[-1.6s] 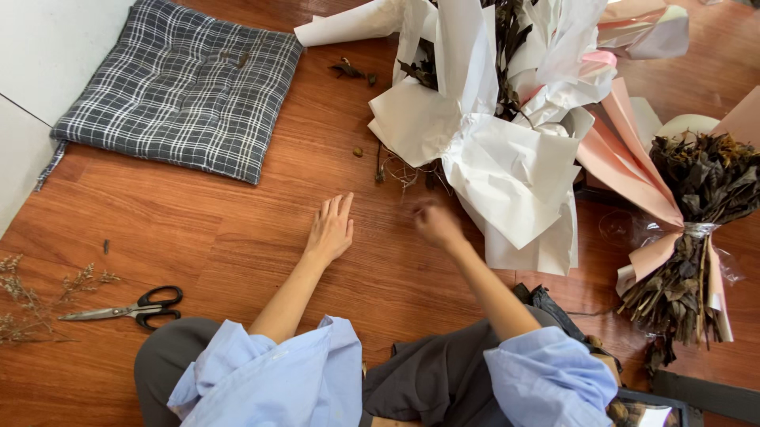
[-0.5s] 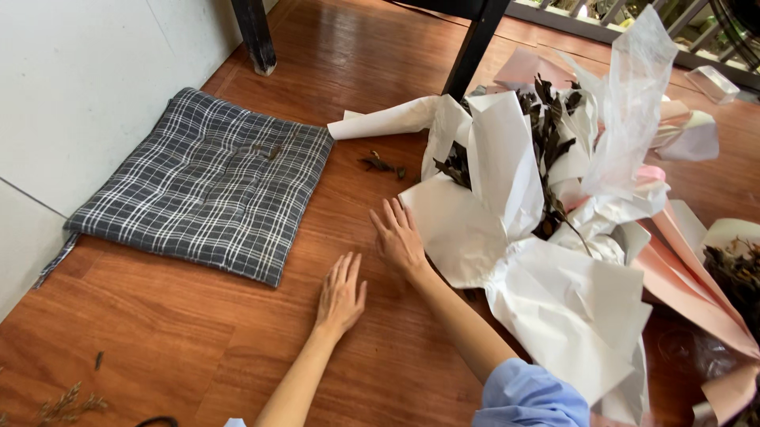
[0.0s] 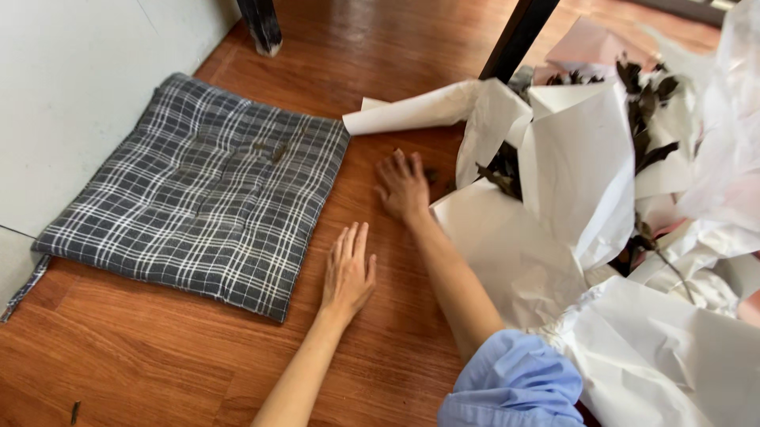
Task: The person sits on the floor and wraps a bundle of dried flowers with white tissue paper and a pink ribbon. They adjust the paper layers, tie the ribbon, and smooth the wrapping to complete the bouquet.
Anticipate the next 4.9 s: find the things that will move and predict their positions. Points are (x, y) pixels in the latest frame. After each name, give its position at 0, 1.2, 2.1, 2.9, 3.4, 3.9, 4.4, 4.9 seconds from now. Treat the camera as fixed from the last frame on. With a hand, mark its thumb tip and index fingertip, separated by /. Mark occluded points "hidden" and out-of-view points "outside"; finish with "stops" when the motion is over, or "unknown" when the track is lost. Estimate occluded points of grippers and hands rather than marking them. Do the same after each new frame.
folded white paper with pinched middle: (564, 318) (598, 382) outside outside outside outside (434, 396) outside
left hand: (372, 255)/(361, 223) (402, 344)/(393, 318) (258, 381)/(236, 360) (344, 380)/(333, 341) (157, 361)/(104, 331) (169, 391)/(114, 363) (266, 388)/(240, 347) (260, 339)/(248, 303)
right hand: (377, 187)/(383, 160) (549, 392)/(558, 338) outside outside/(378, 395) outside outside/(326, 403) (420, 346)/(392, 317) (314, 399)/(280, 376)

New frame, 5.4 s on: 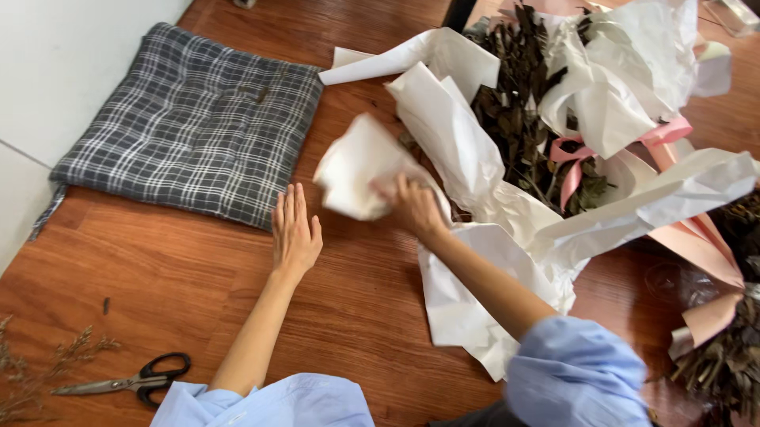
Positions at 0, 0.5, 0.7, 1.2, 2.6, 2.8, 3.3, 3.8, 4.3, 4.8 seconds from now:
folded white paper with pinched middle: (437, 231) (455, 278) (438, 288) (403, 312) (379, 328) (379, 322) (420, 289) (431, 296) stops
large crumpled white wrapping paper: (606, 223) (606, 223) (604, 246) (585, 237) (596, 143) (606, 143) (625, 145) (640, 157) stops
long creased white paper sheet: (481, 184) (481, 184) (481, 184) (481, 184) (535, 181) (557, 169) (586, 178) (543, 256) stops
left hand: (314, 216)/(295, 185) (396, 230)/(398, 225) (389, 214)/(392, 206) (366, 225)/(372, 216) (340, 243)/(349, 236) (345, 242)/(351, 233) (390, 230)/(358, 222) (418, 185)/(404, 132) (418, 190)/(408, 143) (423, 191)/(411, 144)
right hand: (395, 203)/(376, 181) (440, 259)/(432, 217) (557, 253)/(622, 254) (591, 269)/(610, 259) (580, 203)/(594, 187) (617, 178)/(634, 162) (629, 139)/(668, 88) (423, 182)/(448, 140) (427, 194)/(448, 154) (443, 191)/(468, 151)

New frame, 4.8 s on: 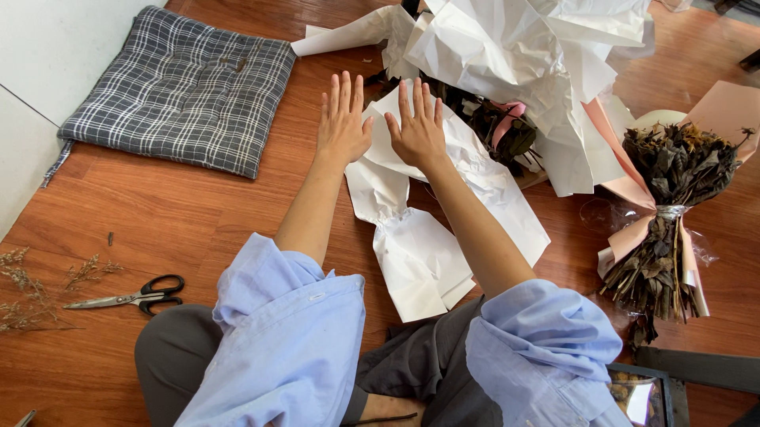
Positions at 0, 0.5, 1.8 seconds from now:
left hand: (372, 120)/(357, 77) (386, 129)/(370, 93) (391, 146)/(378, 113)
right hand: (387, 116)/(405, 81) (399, 122)/(417, 91) (410, 140)/(426, 113)

